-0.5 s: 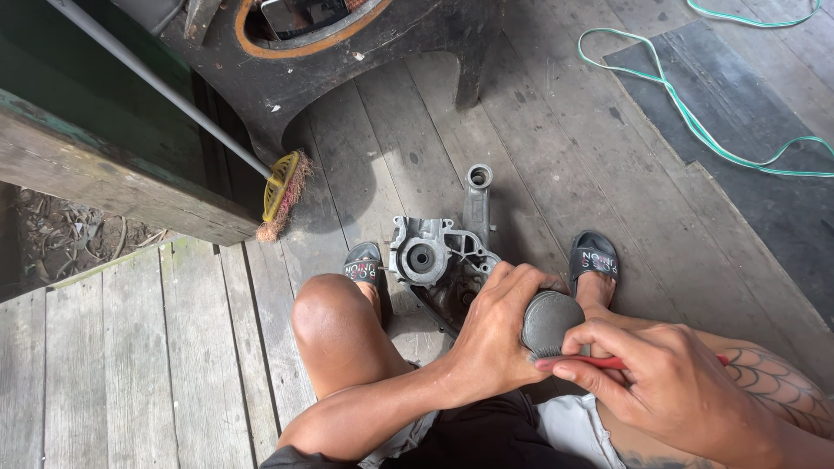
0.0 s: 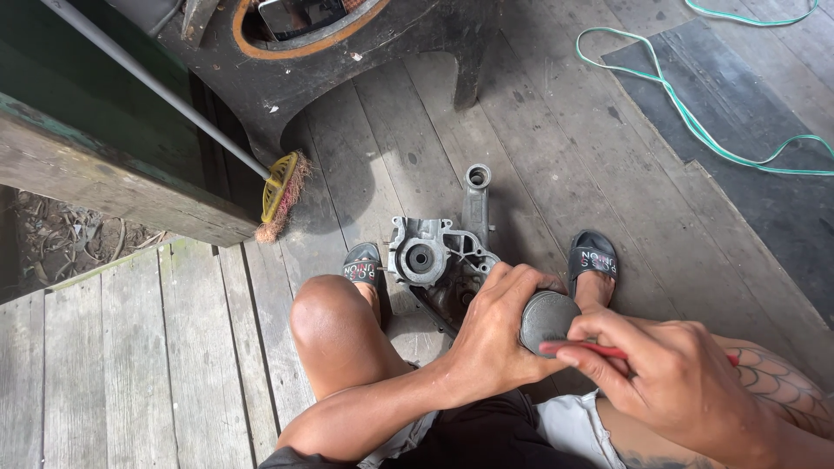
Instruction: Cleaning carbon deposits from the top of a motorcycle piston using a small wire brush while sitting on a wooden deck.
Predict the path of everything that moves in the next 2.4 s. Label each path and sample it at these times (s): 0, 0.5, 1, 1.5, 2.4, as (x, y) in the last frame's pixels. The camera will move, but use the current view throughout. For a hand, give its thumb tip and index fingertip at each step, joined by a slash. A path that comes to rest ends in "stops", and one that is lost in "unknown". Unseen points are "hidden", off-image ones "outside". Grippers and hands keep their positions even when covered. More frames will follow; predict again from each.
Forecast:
small red-handled wire brush: (618, 353) (616, 366) (652, 311) (621, 353) (614, 364)
right hand: (565, 358)/(583, 350) (571, 387)/(585, 374) (601, 308)/(617, 290) (577, 362)/(581, 345) (562, 379)/(580, 366)

